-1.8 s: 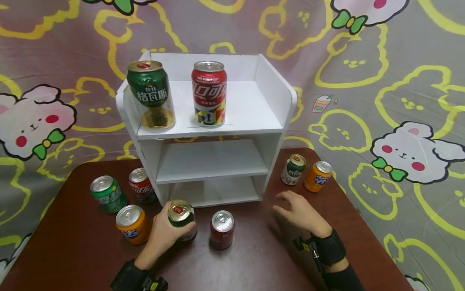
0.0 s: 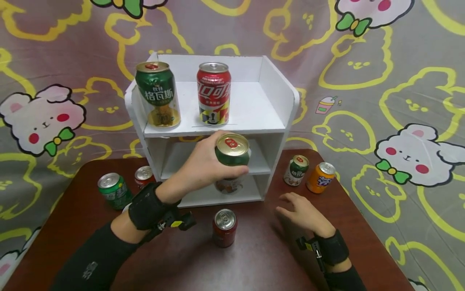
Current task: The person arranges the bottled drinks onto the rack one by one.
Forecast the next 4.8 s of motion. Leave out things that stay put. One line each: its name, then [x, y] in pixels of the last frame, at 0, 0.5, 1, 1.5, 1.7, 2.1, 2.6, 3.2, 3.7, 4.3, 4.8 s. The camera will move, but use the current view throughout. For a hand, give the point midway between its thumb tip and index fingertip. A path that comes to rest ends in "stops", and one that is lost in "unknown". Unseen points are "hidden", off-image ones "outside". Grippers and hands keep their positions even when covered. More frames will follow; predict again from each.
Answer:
green and white kvass can: [231, 162] [258, 136] [274, 112] [269, 104] [268, 102] [266, 97] [265, 96] stops
left hand: [241, 153] [271, 124] [285, 97] [281, 88] [279, 86] [276, 82] [273, 83] [268, 94] [269, 92] [269, 96] [269, 96]

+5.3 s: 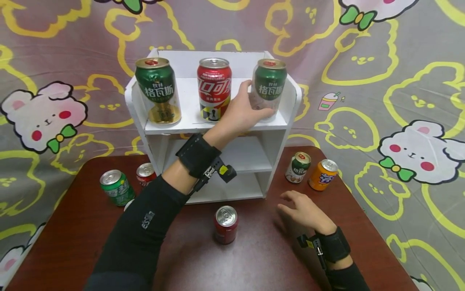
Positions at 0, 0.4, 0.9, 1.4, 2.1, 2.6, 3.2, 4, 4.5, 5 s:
left hand: [262, 94] [255, 102] [256, 111] [240, 154] [202, 195] [191, 200] [189, 208] stops
right hand: [279, 203] [279, 203] [278, 203] [278, 203] [286, 198] [303, 190] [332, 186] [326, 172] stops

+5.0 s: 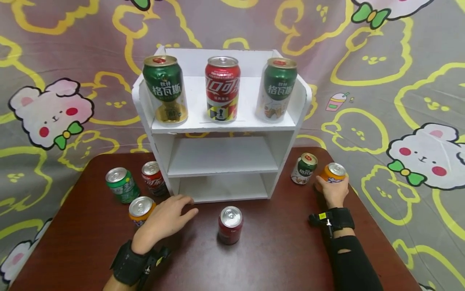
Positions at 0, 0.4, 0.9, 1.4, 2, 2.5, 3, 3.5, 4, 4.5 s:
orange Fanta can: [331, 177] [333, 182] [329, 186] [317, 187] [296, 185] [272, 177] [256, 161] [246, 155] [242, 153] [239, 151]
left hand: [196, 208] [196, 209] [195, 208] [194, 209] [195, 209] [194, 214] stops
right hand: [333, 174] [333, 179] [324, 184] [312, 187] [289, 189] [265, 179] [251, 165] [240, 157] [236, 149] [231, 152]

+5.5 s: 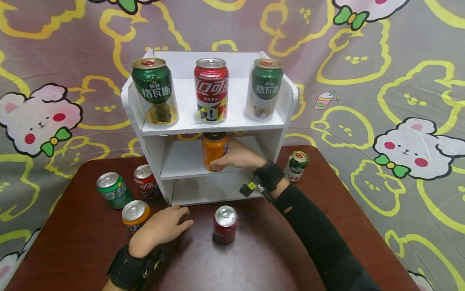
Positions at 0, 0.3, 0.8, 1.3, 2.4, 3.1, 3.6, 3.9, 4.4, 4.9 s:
orange Fanta can: [215, 151] [211, 151] [202, 151] [196, 152] [186, 153] [184, 152] stops
right hand: [208, 152] [204, 153] [196, 153] [189, 154] [180, 157] [176, 155] [174, 152] [174, 150] stops

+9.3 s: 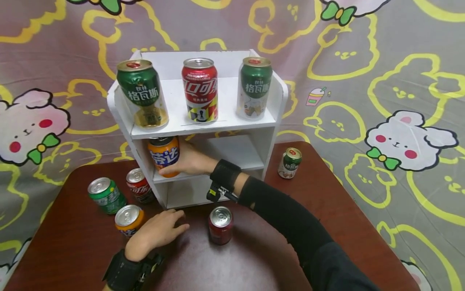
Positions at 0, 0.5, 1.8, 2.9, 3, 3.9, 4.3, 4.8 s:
right hand: [160, 154] [164, 155] [162, 154] [218, 177] [222, 182] [226, 221] [215, 226] [214, 226]

